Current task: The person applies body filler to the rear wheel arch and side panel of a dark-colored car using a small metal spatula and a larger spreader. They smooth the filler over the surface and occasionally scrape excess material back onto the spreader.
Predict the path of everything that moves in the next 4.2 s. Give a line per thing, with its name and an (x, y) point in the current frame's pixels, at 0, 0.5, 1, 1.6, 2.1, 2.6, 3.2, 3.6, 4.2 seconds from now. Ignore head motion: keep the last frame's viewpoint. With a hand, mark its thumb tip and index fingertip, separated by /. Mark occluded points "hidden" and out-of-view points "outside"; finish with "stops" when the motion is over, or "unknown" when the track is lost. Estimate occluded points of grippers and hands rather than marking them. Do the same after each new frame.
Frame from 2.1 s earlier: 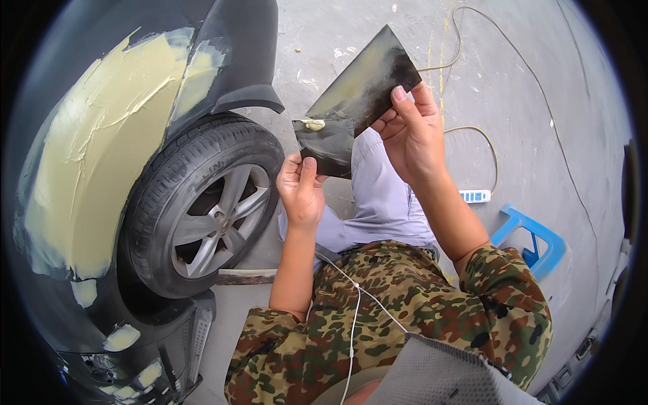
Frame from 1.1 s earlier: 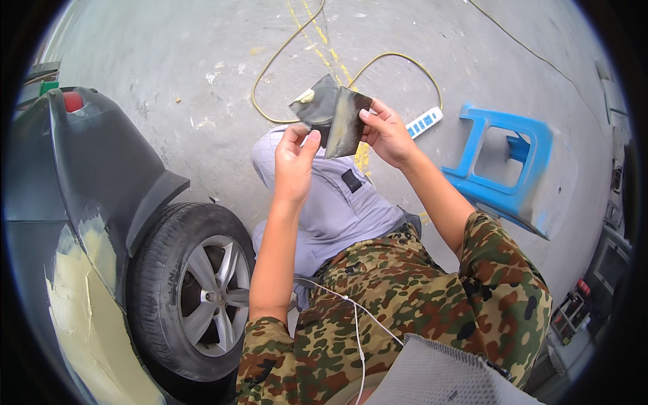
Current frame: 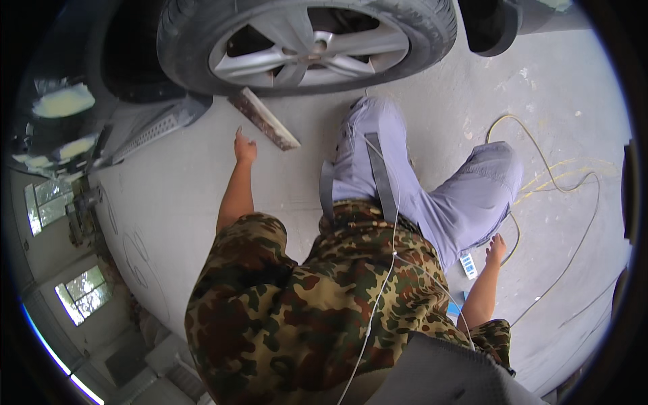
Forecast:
long rusty metal spreader: (264, 119) (275, 163) (441, 155) outside hidden hidden hidden hidden outside
left hand: (256, 139)/(242, 130) (279, 163)/(275, 161) (378, 122)/(385, 115) unknown
right hand: (497, 234)/(495, 233) (516, 206)/(519, 203) (438, 145)/(434, 124) (552, 76)/(573, 40) unknown

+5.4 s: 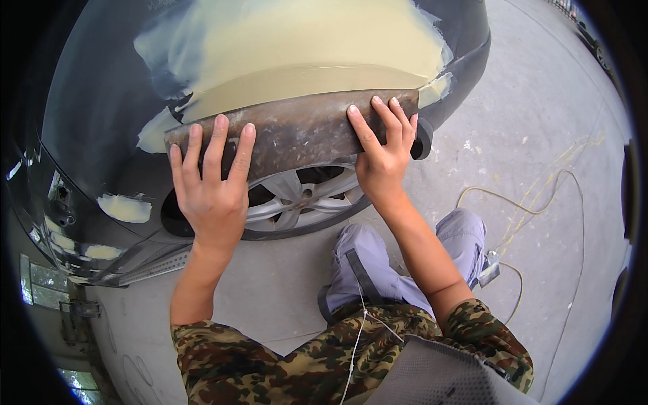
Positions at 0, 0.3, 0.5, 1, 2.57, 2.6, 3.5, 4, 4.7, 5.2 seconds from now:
long rusty metal spreader: (294, 134) (307, 151) (315, 117) (340, 29) (343, 30) (343, 25) (349, 13) (334, 59) (312, 103) (297, 131)
left hand: (231, 160)/(250, 130) (230, 188)/(258, 153) (232, 155)/(272, 108) (273, 39)/(316, 2) (262, 48)/(304, 7) (263, 43)/(302, 3) (256, 26)/outside (247, 81)/(297, 36) (248, 126)/(275, 90) (237, 154)/(260, 127)
right hand: (369, 137)/(345, 112) (385, 150)/(357, 121) (398, 126)/(376, 93) (421, 66)/(403, 28) (428, 73)/(408, 31) (425, 68)/(405, 26) (423, 53)/(408, 13) (414, 91)/(395, 47) (396, 123)/(373, 84) (372, 140)/(350, 114)

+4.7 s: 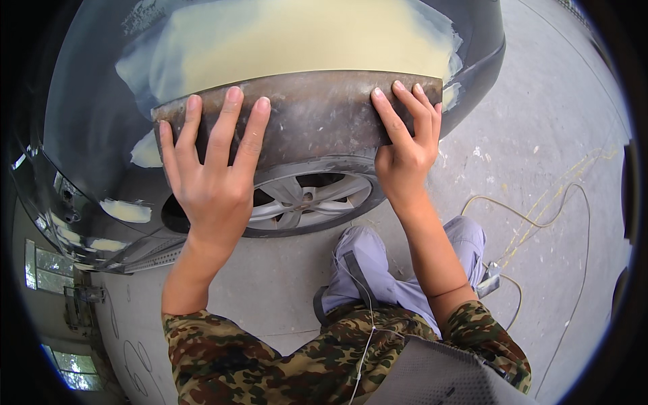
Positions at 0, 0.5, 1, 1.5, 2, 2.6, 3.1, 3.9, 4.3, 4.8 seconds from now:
long rusty metal spreader: (302, 116) (288, 142) (281, 196) (327, 111) (347, 74) (332, 26) (346, 10) (314, 78) (303, 108) (293, 138)
left hand: (236, 140)/(261, 105) (229, 165)/(250, 139) (215, 230)/(235, 202) (237, 143)/(277, 96) (259, 88)/(309, 40) (239, 42)/outside (249, 22)/outside (245, 100)/(278, 57) (244, 134)/(268, 94) (240, 157)/(250, 135)
right hand: (394, 135)/(368, 95) (369, 151)/(345, 125) (340, 191)/(317, 170) (416, 136)/(393, 97) (434, 109)/(418, 69) (420, 68)/(402, 20) (430, 55)/(414, 12) (425, 111)/(399, 60) (409, 133)/(383, 85) (378, 145)/(356, 115)

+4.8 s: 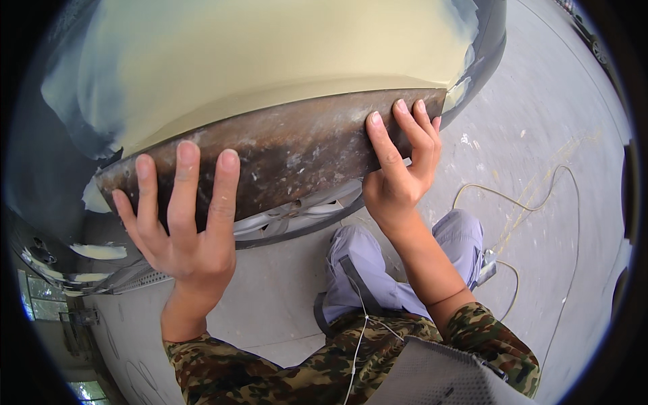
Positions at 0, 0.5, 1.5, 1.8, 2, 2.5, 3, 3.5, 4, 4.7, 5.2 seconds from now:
medium rectangular metal spatula: (487, 271) (487, 271) (487, 271) (488, 272) (480, 274) (492, 289) (525, 260) (514, 174) (517, 94) (364, 115) (377, 100)
long rusty metal spreader: (283, 152) (277, 204) (296, 170) (318, 225) (327, 231) (337, 236) (321, 251) (285, 268) (267, 261) (242, 256) (245, 254)
left hand: (219, 183)/(228, 154) (212, 246)/(221, 214) (311, 234)/(297, 213) (321, 231)/(314, 206) (326, 238)/(324, 217) (362, 246)/(360, 232) (354, 256)/(353, 244) (317, 266)/(310, 251) (296, 258)/(289, 239) (270, 254)/(263, 234) (273, 256)/(268, 236)
right hand: (382, 149)/(360, 118) (342, 191)/(318, 174) (444, 277)/(449, 273) (493, 261)/(498, 265) (479, 276)/(492, 275) (496, 286)/(502, 286) (533, 261)/(532, 254) (522, 173)/(518, 164) (522, 106)/(511, 93) (379, 130)/(362, 115) (382, 118)/(371, 100)

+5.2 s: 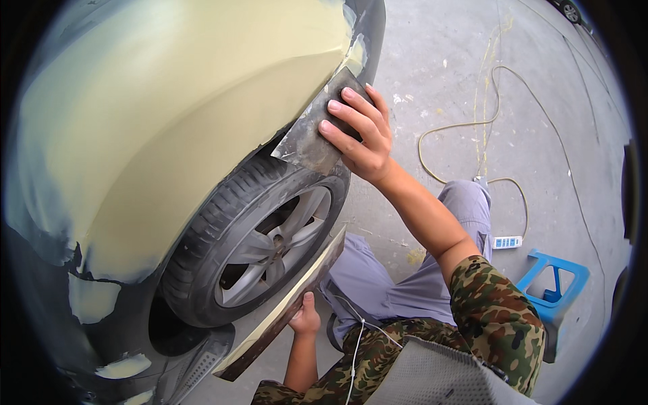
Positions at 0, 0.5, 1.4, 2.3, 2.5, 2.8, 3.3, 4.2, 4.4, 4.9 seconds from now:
medium rectangular metal spatula: (322, 124) (321, 110) (353, 120) (389, 132) (356, 120) (345, 112) (348, 112) (418, 137) (422, 94) outside
long rusty metal spreader: (283, 308) (285, 305) (288, 302) (300, 301) (299, 308) (297, 308) (297, 303) (298, 294) (294, 301) (298, 295)
left hand: (307, 294)/(292, 282) (309, 293)/(292, 280) (314, 289)/(295, 277) (312, 314)/(285, 294) stops
right hand: (330, 134)/(316, 126) (328, 123)/(316, 115) (355, 132)/(344, 123) (405, 138)/(385, 126) (371, 124)/(347, 110) (362, 115)/(338, 101) (371, 115)/(344, 105) (405, 152)/(394, 143) (412, 111)/(404, 95) outside

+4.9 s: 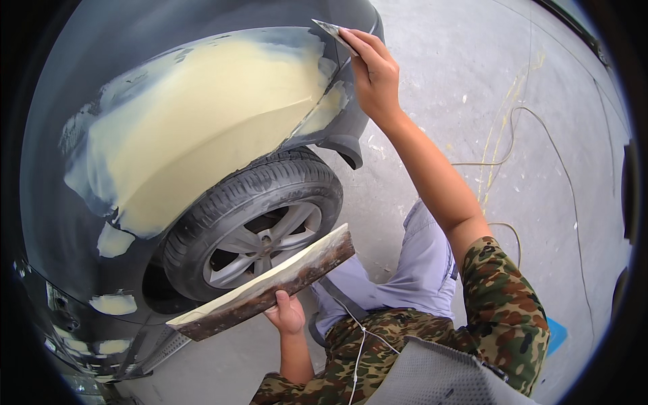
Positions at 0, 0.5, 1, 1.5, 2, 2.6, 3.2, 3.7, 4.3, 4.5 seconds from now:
medium rectangular metal spatula: (335, 35) (322, 57) (319, 97) (320, 110) (361, 221) (340, 49) (319, 105) (346, 157) (403, 181) (407, 185)
long rusty metal spreader: (265, 286) (268, 288) (272, 285) (274, 284) (271, 276) (267, 285) (269, 286) (270, 279) (272, 273) (283, 275)
left hand: (277, 293)/(259, 275) (280, 294)/(260, 277) (282, 292)/(263, 275) (286, 292)/(268, 275) (276, 293)/(267, 268) (274, 301)/(260, 278) (280, 299)/(260, 279) (280, 292)/(265, 270) (278, 288)/(266, 264) (294, 287)/(278, 265)
right hand: (356, 51)/(341, 30) (332, 76)/(318, 53) (331, 115)/(312, 97) (331, 125)/(316, 115) (387, 217)/(365, 215) (352, 69)/(341, 46) (322, 122)/(307, 115) (370, 170)/(353, 164) (408, 187)/(400, 181) (411, 188)/(404, 183)

